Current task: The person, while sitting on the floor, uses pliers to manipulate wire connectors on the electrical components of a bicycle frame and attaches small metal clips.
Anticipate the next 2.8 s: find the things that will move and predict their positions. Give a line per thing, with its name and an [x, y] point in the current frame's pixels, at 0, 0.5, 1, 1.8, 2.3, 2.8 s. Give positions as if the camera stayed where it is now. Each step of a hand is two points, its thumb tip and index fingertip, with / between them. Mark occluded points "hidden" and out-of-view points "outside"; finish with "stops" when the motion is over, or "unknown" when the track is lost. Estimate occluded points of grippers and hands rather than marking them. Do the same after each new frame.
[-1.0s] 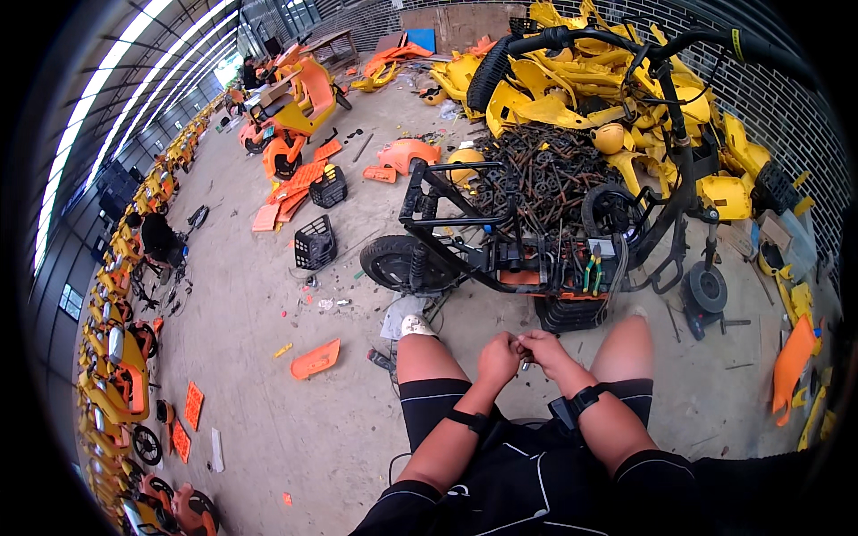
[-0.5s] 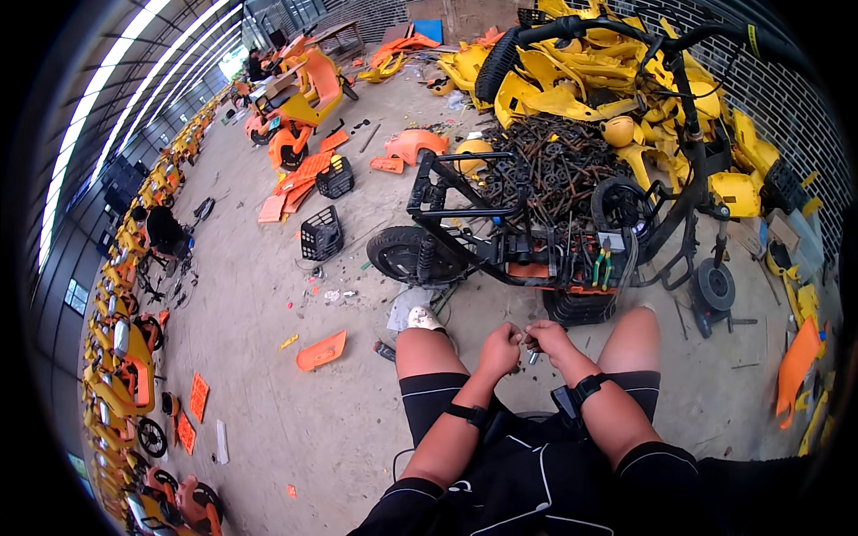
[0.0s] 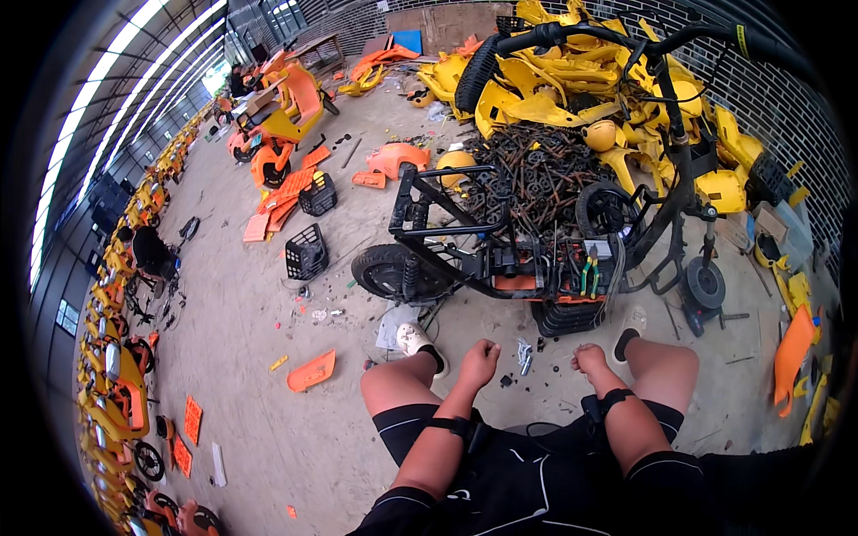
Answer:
small metal clip: [520, 351] [527, 349] [516, 366] [532, 356] [539, 350] [540, 350]
left hand: [497, 346]/[493, 348] [528, 348]/[529, 342] [516, 368]/[517, 361] [532, 361]/[527, 361] [537, 360]/[536, 357] [539, 351]/[533, 350]
right hand: [573, 351]/[571, 354] [530, 355]/[528, 351] [523, 365]/[522, 361] [533, 354]/[532, 353] [539, 351]/[537, 352] [541, 344]/[537, 345]

